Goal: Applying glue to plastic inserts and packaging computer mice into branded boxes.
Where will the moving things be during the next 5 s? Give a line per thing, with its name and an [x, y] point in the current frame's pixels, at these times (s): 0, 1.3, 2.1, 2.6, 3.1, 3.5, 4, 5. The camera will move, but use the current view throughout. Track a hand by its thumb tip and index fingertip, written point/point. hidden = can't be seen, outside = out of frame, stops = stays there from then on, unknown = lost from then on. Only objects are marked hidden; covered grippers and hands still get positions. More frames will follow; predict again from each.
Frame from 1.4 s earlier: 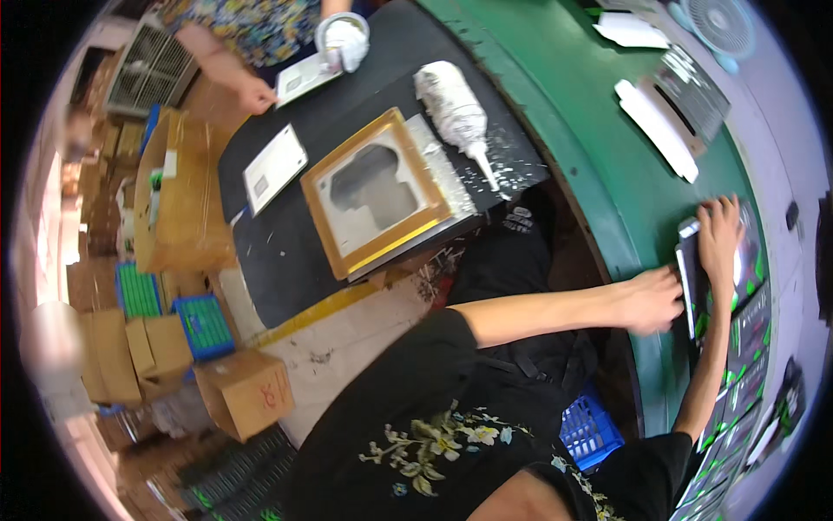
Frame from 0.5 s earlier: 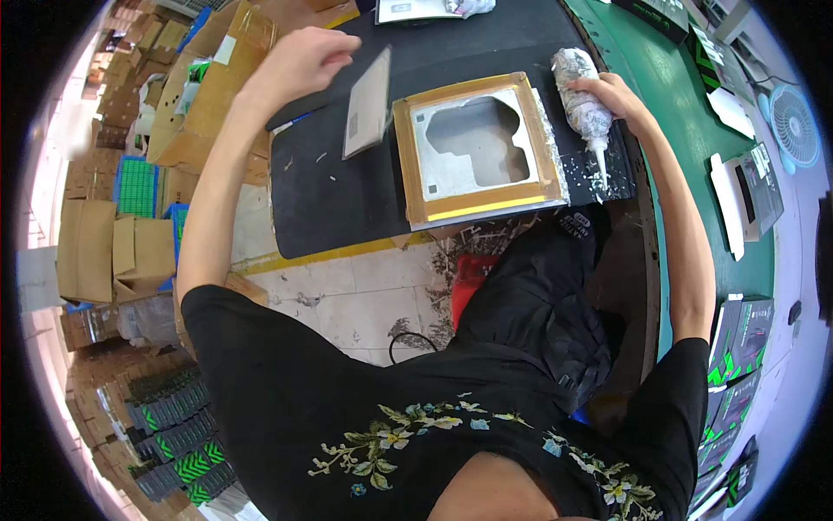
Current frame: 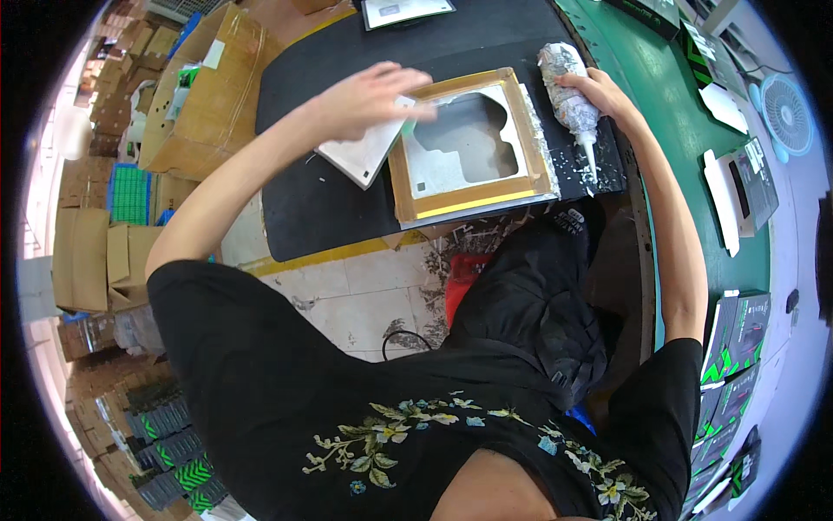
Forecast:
wrapped glue bottle: [570, 94] [531, 61] [540, 26] [574, 84] stops
white plastic insert: [364, 143] [452, 138] [458, 129] [445, 129] [678, 267] [687, 229] [707, 232] hidden
black and green mouse box: [745, 188] [745, 188] [745, 188] [745, 188] [749, 230] [728, 243] [730, 240] [726, 301]
left hand: [377, 107]/[426, 112] [396, 130]/[397, 133] [398, 124]/[402, 119] [379, 140]/[370, 109] [627, 236]/[629, 202] [656, 189]/[652, 165] [697, 214]/[692, 190] [714, 286]/[738, 283]
right hand: [559, 80]/[571, 85] [541, 52]/[534, 33] [536, 33]/[538, 19] [556, 66]/[561, 73] [764, 199]/[768, 193] [758, 248]/[754, 242] [758, 249]/[753, 242] [735, 251]/[746, 233]

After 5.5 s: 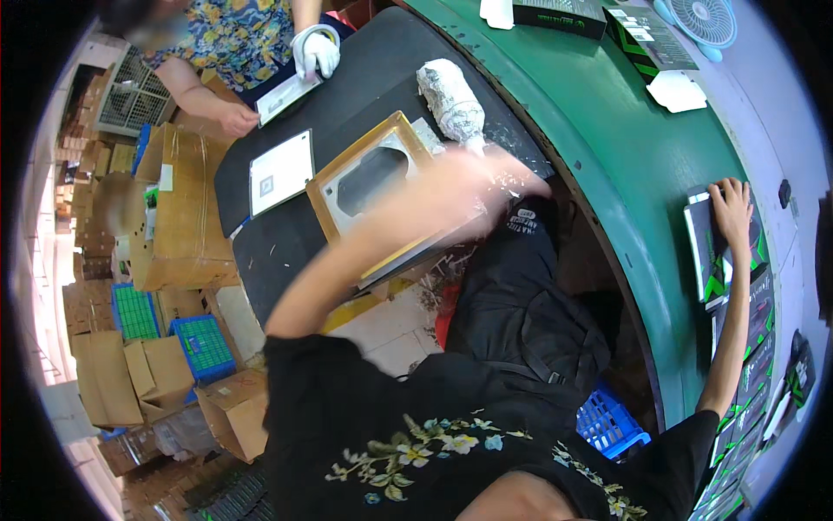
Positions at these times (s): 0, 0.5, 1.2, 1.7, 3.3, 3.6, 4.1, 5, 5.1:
wrapped glue bottle: [452, 102] [443, 108] [406, 103] [361, 117] [455, 108] stops
white plastic insert: [281, 172] [260, 187] [373, 205] [362, 210] [626, 207] [605, 160] hidden hidden hidden
black and green mouse box: [722, 245] [736, 264] stops
black and green mouse box: [651, 43] [651, 43] [651, 43] [651, 43] [678, 135] [660, 131] [686, 138] [678, 202] [689, 214]
left hand: [492, 202]/[530, 188] [237, 168]/[243, 155] [329, 217]/[327, 208] [315, 220]/[319, 212] [547, 194]/[539, 168] [545, 151]/[534, 135] [662, 143]/[663, 121] [718, 234]/[729, 206] [684, 254]/[695, 232]
right hand: [712, 189]/[719, 186] [424, 110]/[466, 89] [434, 55]/[410, 45] [358, 131]/[356, 98] [678, 105]/[680, 94] [685, 108]/[679, 101] [729, 123]/[704, 111] [658, 140]/[665, 119] [675, 142]/[691, 128]

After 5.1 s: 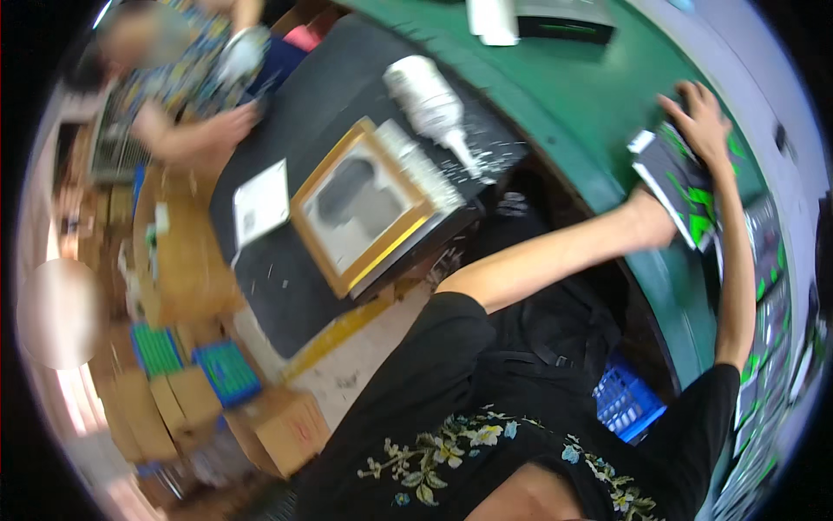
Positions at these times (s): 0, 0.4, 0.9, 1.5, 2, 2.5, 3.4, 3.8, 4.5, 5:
wrapped glue bottle: [427, 104] [427, 104] [442, 99] [350, 122] [358, 128] [406, 84] [413, 102] stops
white plastic insert: [260, 202] [245, 216] [229, 208] [349, 217] [343, 216] [342, 209] [563, 143] [614, 110] [656, 111] [681, 113]
black and green mouse box: [687, 176] [724, 178] [736, 189] stops
black and green mouse box: [562, 18] [562, 18] [562, 18] [562, 18] [562, 18] [562, 18] [626, 79] [644, 95] [664, 112] [658, 134]
left hand: [687, 220]/[696, 195] [284, 199]/[298, 175] [200, 215]/[196, 203] [311, 225]/[315, 223] [309, 225]/[314, 224] [298, 231]/[298, 217] [493, 144]/[489, 132] [576, 97]/[567, 87] [667, 161]/[674, 141] [675, 181]/[694, 150]
right hand: [665, 101]/[681, 85] [715, 93]/[723, 79] [418, 101]/[453, 71] [341, 136]/[338, 107] [345, 144]/[342, 115] [389, 76]/[395, 80] [639, 64]/[638, 43] [666, 64]/[667, 49] [751, 63]/[708, 63] [749, 113]/[719, 124]

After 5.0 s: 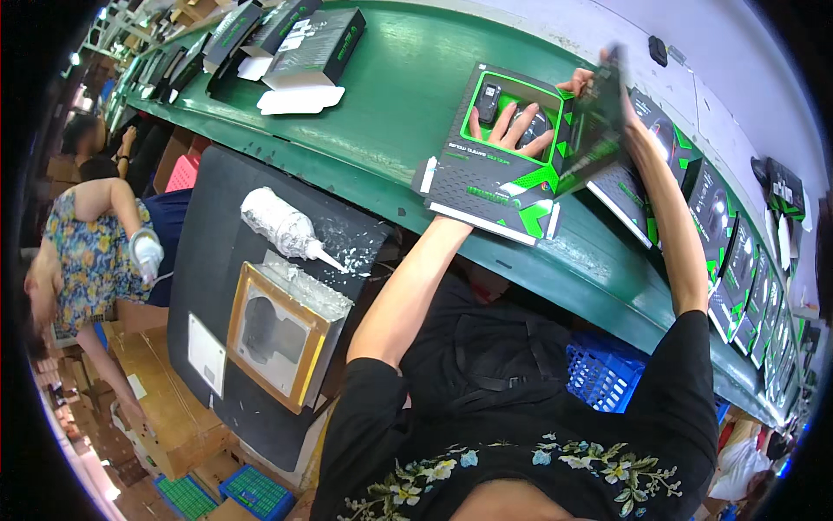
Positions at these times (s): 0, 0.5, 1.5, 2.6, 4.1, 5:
wrapped glue bottle: [280, 224] [280, 224] [283, 217] [224, 283] [255, 228] [255, 228]
white plastic insert: [206, 354] [206, 354] [182, 380] [276, 344] [379, 182] [398, 139]
black and green mouse box: [501, 150] [506, 152] [572, 124] stops
black and green mouse box: [315, 52] [315, 52] [315, 52] [315, 52] [438, 95] [438, 87]
left hand: [546, 178]/[552, 135] [500, 151]/[485, 118] [153, 391]/[137, 376] [242, 370]/[234, 357] [329, 210]/[311, 194] [372, 143]/[359, 128]
right hand: [601, 55]/[572, 87] [437, 150]/[438, 129] [266, 234]/[278, 217] [218, 317]/[205, 288] [446, 63]/[448, 46] [447, 45]/[456, 37]

